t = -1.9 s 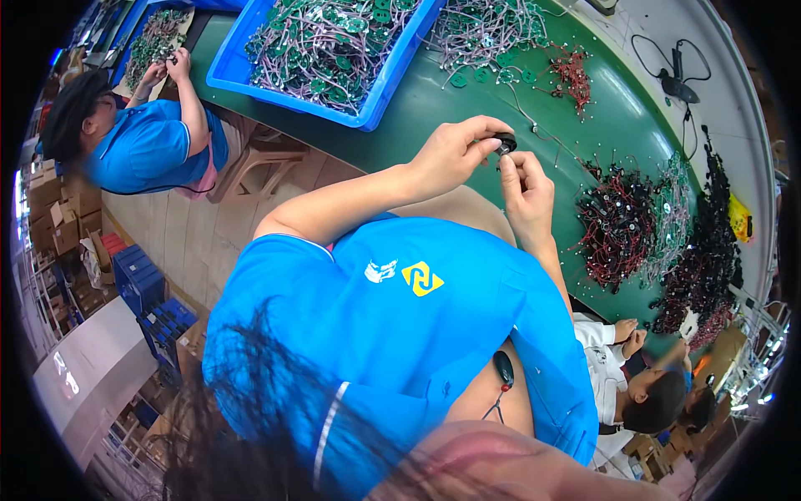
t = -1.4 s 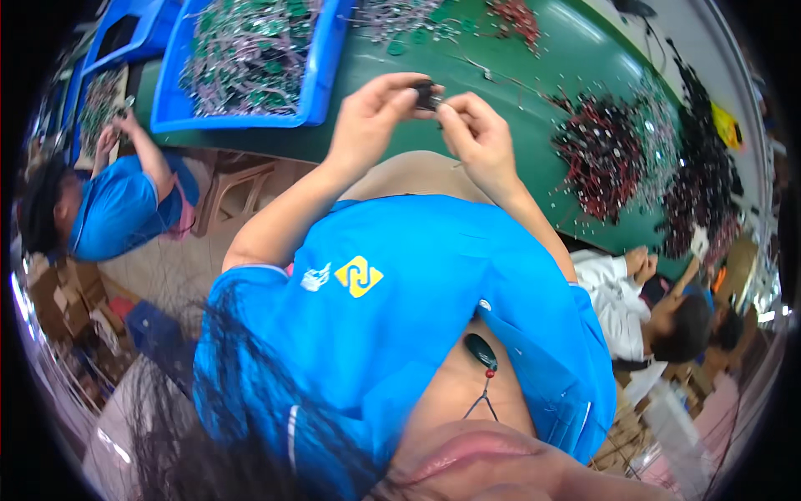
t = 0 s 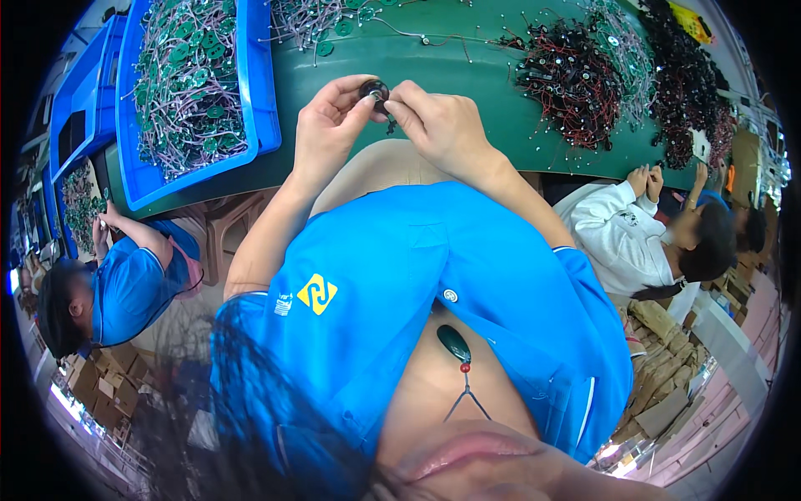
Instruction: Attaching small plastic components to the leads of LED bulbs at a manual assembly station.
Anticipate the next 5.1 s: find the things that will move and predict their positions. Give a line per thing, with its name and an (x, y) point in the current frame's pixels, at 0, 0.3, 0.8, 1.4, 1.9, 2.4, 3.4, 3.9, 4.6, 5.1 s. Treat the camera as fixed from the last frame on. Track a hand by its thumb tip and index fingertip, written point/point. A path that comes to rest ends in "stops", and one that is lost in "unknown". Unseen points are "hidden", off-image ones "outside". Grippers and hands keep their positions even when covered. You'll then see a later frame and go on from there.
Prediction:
black plastic housing: (374, 95) (373, 92) (375, 90) (450, 87) (586, 81) hidden hidden hidden hidden hidden
left hand: (371, 99)/(374, 81) (374, 95)/(377, 80) (374, 90)/(375, 80) (439, 87)/(439, 78) (430, 20)/outside outside outside outside outside outside
right hand: (393, 105)/(403, 107) (387, 111)/(399, 110) (390, 120)/(391, 117) (458, 101)/(466, 86) (586, 76)/(592, 75) (609, 67)/(609, 64) (639, 17)/(657, 27) (642, 14)/(659, 24) (649, 26)/(658, 27) outside

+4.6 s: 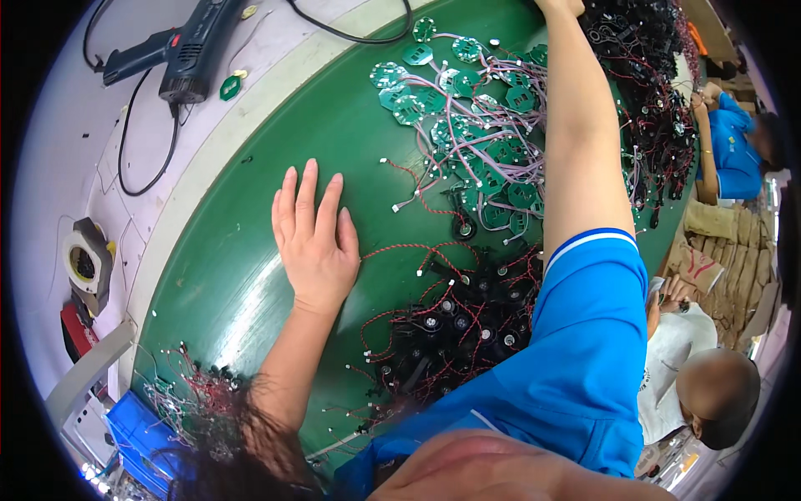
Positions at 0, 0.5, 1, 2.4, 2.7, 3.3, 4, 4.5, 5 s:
bunch of black plastic housings: hidden outside (240, 320) (244, 347) stops
black plastic housing: hidden hidden hidden (285, 439) (285, 439) hidden hidden (384, 475) hidden
left hand: (337, 212)/(338, 179) (350, 202)/(342, 176) (315, 395)/(312, 390) (188, 447)/(186, 438) outside outside (363, 495)/(363, 483) (390, 480)/(392, 474) (367, 460)/(364, 454)
right hand: outside outside (243, 331)/(220, 300) (351, 461)/(343, 453) (320, 494)/(314, 474) (308, 472)/(303, 461) (388, 457)/(387, 442) (396, 490)/(400, 484) (458, 400)/(455, 399)

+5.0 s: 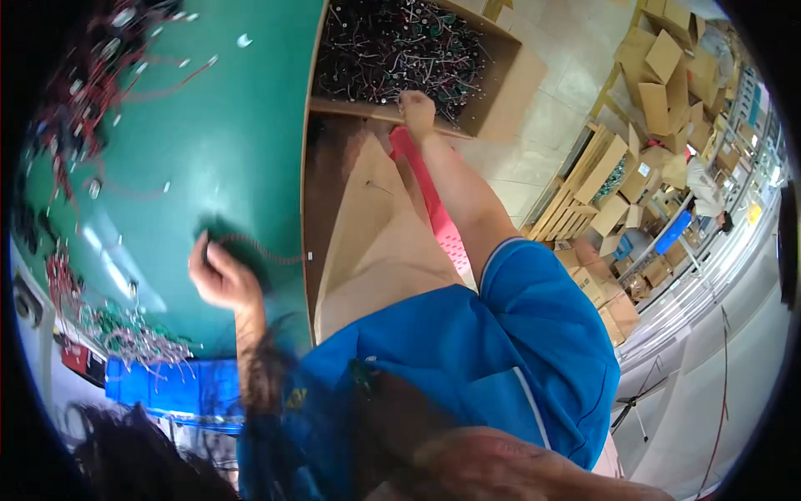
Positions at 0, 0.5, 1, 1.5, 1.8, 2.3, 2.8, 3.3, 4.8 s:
black plastic housing: hidden hidden hidden hidden hidden hidden hidden (401, 201) (97, 229)
small bulb with red-black lead: (208, 240) hidden hidden hidden hidden hidden hidden (208, 196) (172, 313)
left hand: (208, 247)/(198, 239) (192, 289)/(182, 280) (173, 269)/(169, 259) (161, 266)/(153, 259) (169, 237)/(161, 229) (183, 200)/(176, 192) (180, 221)/(175, 210) (201, 221)/(196, 208) (195, 368)/(195, 357)
right hand: (396, 96)/(394, 98) (395, 54)/(399, 55) (423, 103)/(419, 103) (373, 129)/(375, 127) (375, 115)/(377, 113) (372, 137)/(374, 138) (361, 159)/(360, 156) (406, 176)/(407, 176) (97, 329)/(94, 311)

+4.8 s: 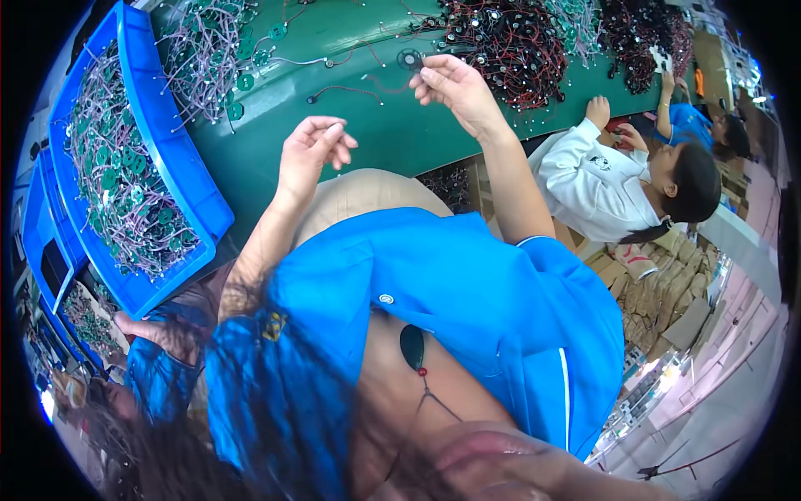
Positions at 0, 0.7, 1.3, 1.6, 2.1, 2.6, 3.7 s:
black plastic housing: (411, 59) (451, 0) hidden hidden hidden hidden hidden
small bulb with red-black lead: hidden hidden (317, 60) (355, 59) (402, 59) (383, 46) (350, 126)
black plastic housing: hidden hidden hidden hidden hidden (371, 48) (344, 121)
left hand: (334, 125)/(340, 125) (327, 117)/(333, 112) (314, 64)/(311, 68) (358, 47)/(352, 58) outside (366, 44)/(366, 37) (348, 120)/(342, 107)
right hand: (426, 72)/(419, 66) (445, 6)/(448, 3) (325, 55)/(319, 58) (361, 63)/(369, 65) (402, 60)/(407, 70) (387, 48)/(388, 55) (366, 138)/(376, 133)

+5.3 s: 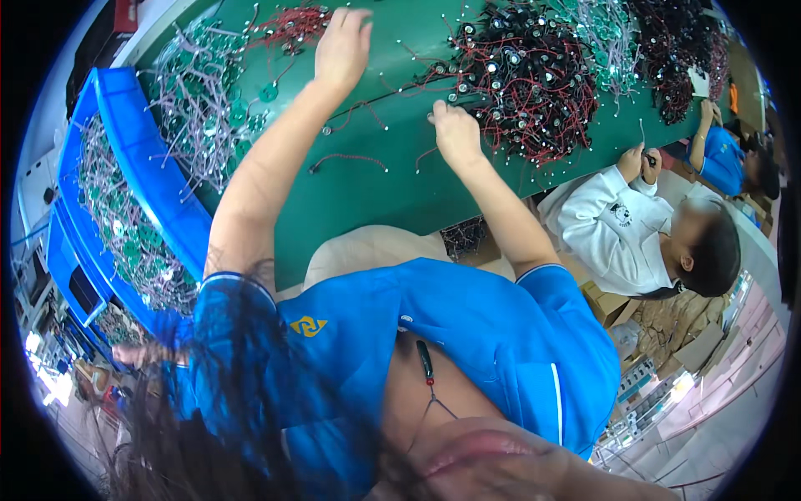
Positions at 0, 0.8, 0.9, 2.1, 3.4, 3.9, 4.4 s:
small bulb with red-black lead: (314, 168) (314, 168) (314, 168) (314, 168) (314, 168) (320, 156) (340, 151)
small bulb with red-black lead: (432, 118) (419, 96) (415, 97) (371, 186) (470, 135) hidden hidden
black plastic housing: hidden (384, 64) (380, 77) (365, 184) (468, 134) hidden hidden
left hand: (373, 26)/(369, 14) (393, 60)/(397, 46) (389, 73)/(393, 58) (369, 192)/(366, 171) (402, 174)/(397, 154) (325, 156)/(320, 141) (367, 25)/(381, 8)
right hand: (434, 117)/(439, 113) (421, 98)/(421, 105) (419, 101)/(418, 108) (377, 189)/(378, 196) (470, 148)/(481, 134) (361, 150)/(347, 128) (398, 123)/(410, 123)

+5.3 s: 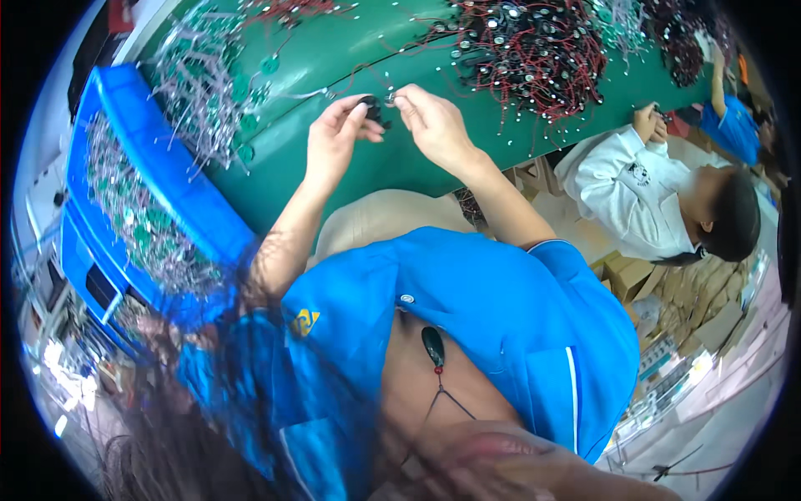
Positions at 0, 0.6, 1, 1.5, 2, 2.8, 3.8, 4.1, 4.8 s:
small bulb with red-black lead: (390, 99) (359, 171) (360, 190) (352, 183) (379, 162) (448, 90) hidden hidden hidden
black plastic housing: (370, 108) (360, 150) (357, 164) (355, 160) (382, 145) (452, 80) hidden hidden hidden
left hand: (362, 108)/(369, 102) (354, 156)/(357, 144) (364, 175)/(358, 160) (359, 164)/(356, 155) (384, 146)/(382, 142) (367, 130)/(385, 122) outside outside (289, 120)/(283, 115)
right hand: (396, 102)/(400, 107) (369, 156)/(374, 166) (370, 169)/(378, 183) (367, 175)/(380, 183) (387, 162)/(398, 146) (456, 94)/(464, 85) (392, 9)/(393, 8) (419, 25)/(414, 21) (337, 103)/(334, 87)

